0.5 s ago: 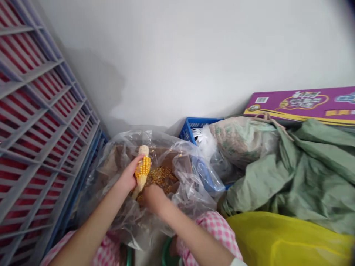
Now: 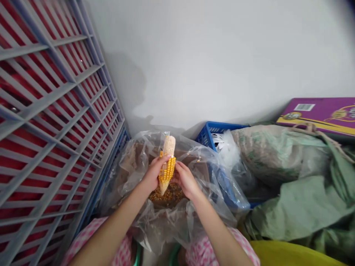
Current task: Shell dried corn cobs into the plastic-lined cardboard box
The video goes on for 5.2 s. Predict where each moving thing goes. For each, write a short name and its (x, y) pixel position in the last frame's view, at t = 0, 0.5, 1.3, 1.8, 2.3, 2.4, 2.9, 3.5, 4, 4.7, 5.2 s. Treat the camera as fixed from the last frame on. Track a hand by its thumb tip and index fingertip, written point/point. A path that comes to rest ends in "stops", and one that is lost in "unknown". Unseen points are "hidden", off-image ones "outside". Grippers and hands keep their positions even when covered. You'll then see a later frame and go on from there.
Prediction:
partly shelled yellow corn cob: (167, 166) (170, 170) (171, 170) (173, 172) (174, 174) (176, 175) (177, 182) (183, 183) (188, 177) stops
small green-handled screwdriver: hidden hidden (188, 174) (182, 176) (186, 173) (188, 171) (190, 169) (192, 160) (200, 161) stops
left hand: (170, 157)/(172, 157) (173, 159)/(176, 161) (171, 160)/(175, 162) (177, 163)/(177, 163) (171, 157)/(182, 164) (179, 164)/(182, 163) (177, 164)/(185, 172) (190, 173)/(190, 174) (185, 172)/(185, 180) (189, 176)/(189, 179) (183, 174)/(186, 183)
right hand: (174, 162)/(171, 164) (173, 170)/(171, 163) (186, 167)/(185, 165) (180, 164)/(179, 167) (185, 162)/(182, 166) (187, 160)/(184, 164) (189, 159)/(187, 161) (187, 158)/(186, 163) (191, 158)/(192, 159) stops

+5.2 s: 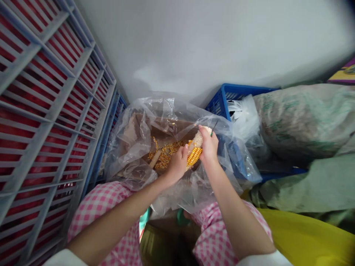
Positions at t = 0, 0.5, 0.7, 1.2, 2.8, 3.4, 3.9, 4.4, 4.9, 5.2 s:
partly shelled yellow corn cob: (196, 149) (193, 146) (191, 147) (187, 155) (194, 152) (189, 153) (193, 151) (196, 152) (181, 146) (177, 140)
small green-handled screwdriver: (212, 132) (210, 131) (209, 132) (204, 137) (208, 138) (206, 139) (209, 135) (215, 136) (203, 142) (199, 149)
left hand: (187, 146)/(190, 156) (193, 147)/(188, 151) (188, 145)/(186, 151) (183, 147)/(183, 155) (191, 150)/(189, 154) (183, 142)/(187, 149) (186, 146)/(191, 155) (193, 152)/(191, 155) (175, 133)/(187, 144) (169, 129)/(179, 135)
right hand: (201, 127)/(202, 129) (201, 125)/(201, 127) (199, 125)/(199, 128) (196, 132)/(198, 135) (196, 133)/(199, 136) (196, 133)/(198, 135) (199, 132)/(200, 133) (204, 131)/(207, 134) (198, 137)/(193, 136) (192, 147)/(189, 149)

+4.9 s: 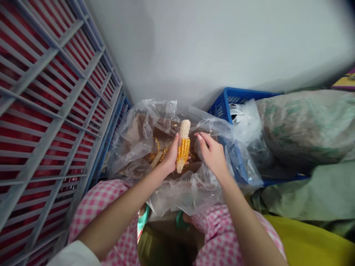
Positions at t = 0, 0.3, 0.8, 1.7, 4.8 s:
partly shelled yellow corn cob: (183, 146) (178, 141) (181, 142) (182, 141) hidden
small green-handled screwdriver: (204, 143) (200, 150) (197, 149) (199, 149) (190, 153)
left hand: (177, 134)/(189, 145) (172, 129)/(181, 136) (177, 131)/(182, 138) (178, 130)/(183, 137) unknown
right hand: (200, 138)/(195, 137) (193, 147)/(190, 149) (195, 146)/(194, 158) (196, 145)/(200, 157) (190, 155)/(190, 158)

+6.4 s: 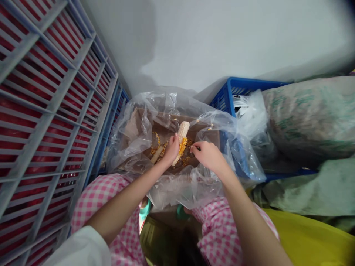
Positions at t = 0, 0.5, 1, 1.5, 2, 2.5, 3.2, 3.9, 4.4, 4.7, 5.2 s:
partly shelled yellow corn cob: (181, 143) (181, 142) (181, 142) (183, 141) (184, 137) (183, 136) (181, 133) (185, 134) (186, 136) (182, 134) (180, 137)
small green-handled screwdriver: (196, 148) (196, 148) (195, 148) (192, 150) (194, 144) (187, 142) (205, 140) (209, 140) (199, 143) (193, 140) (190, 141)
right hand: (194, 148)/(191, 153) (194, 148)/(191, 153) (194, 148)/(192, 154) (191, 150)/(187, 156) (194, 143)/(190, 149) (186, 143)/(185, 148) (201, 138)/(198, 145) (203, 140)/(200, 141) (196, 141)/(194, 145) (192, 139)/(189, 141) (188, 138)/(185, 142)

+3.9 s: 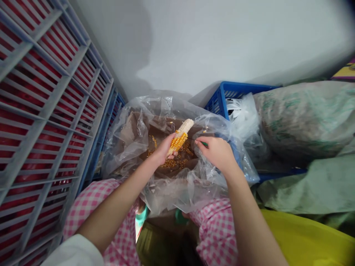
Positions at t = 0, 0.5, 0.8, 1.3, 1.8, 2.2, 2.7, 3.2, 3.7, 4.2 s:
partly shelled yellow corn cob: (180, 137) (182, 140) (177, 137) (175, 141) (178, 137) (176, 142) (176, 137) (177, 142) (173, 145) (174, 140)
small green-handled screwdriver: (203, 143) (194, 146) (188, 143) (185, 144) (193, 144) (186, 142) (193, 146) (189, 148) (183, 150) (189, 146)
left hand: (177, 135)/(181, 141) (178, 137)/(181, 144) (170, 133)/(178, 142) (172, 139)/(178, 143) (172, 133)/(178, 141) (170, 138)/(178, 143) (170, 134)/(178, 142) (173, 140)/(179, 146) (173, 146)/(177, 149) (169, 137)/(176, 144)
right hand: (197, 143)/(195, 144) (191, 144)/(189, 148) (187, 142)/(184, 144) (183, 141)/(181, 145) (190, 143)/(190, 146) (185, 140)/(185, 144) (190, 144)/(189, 147) (187, 147)/(188, 151) (181, 148)/(180, 153) (186, 146)/(188, 150)

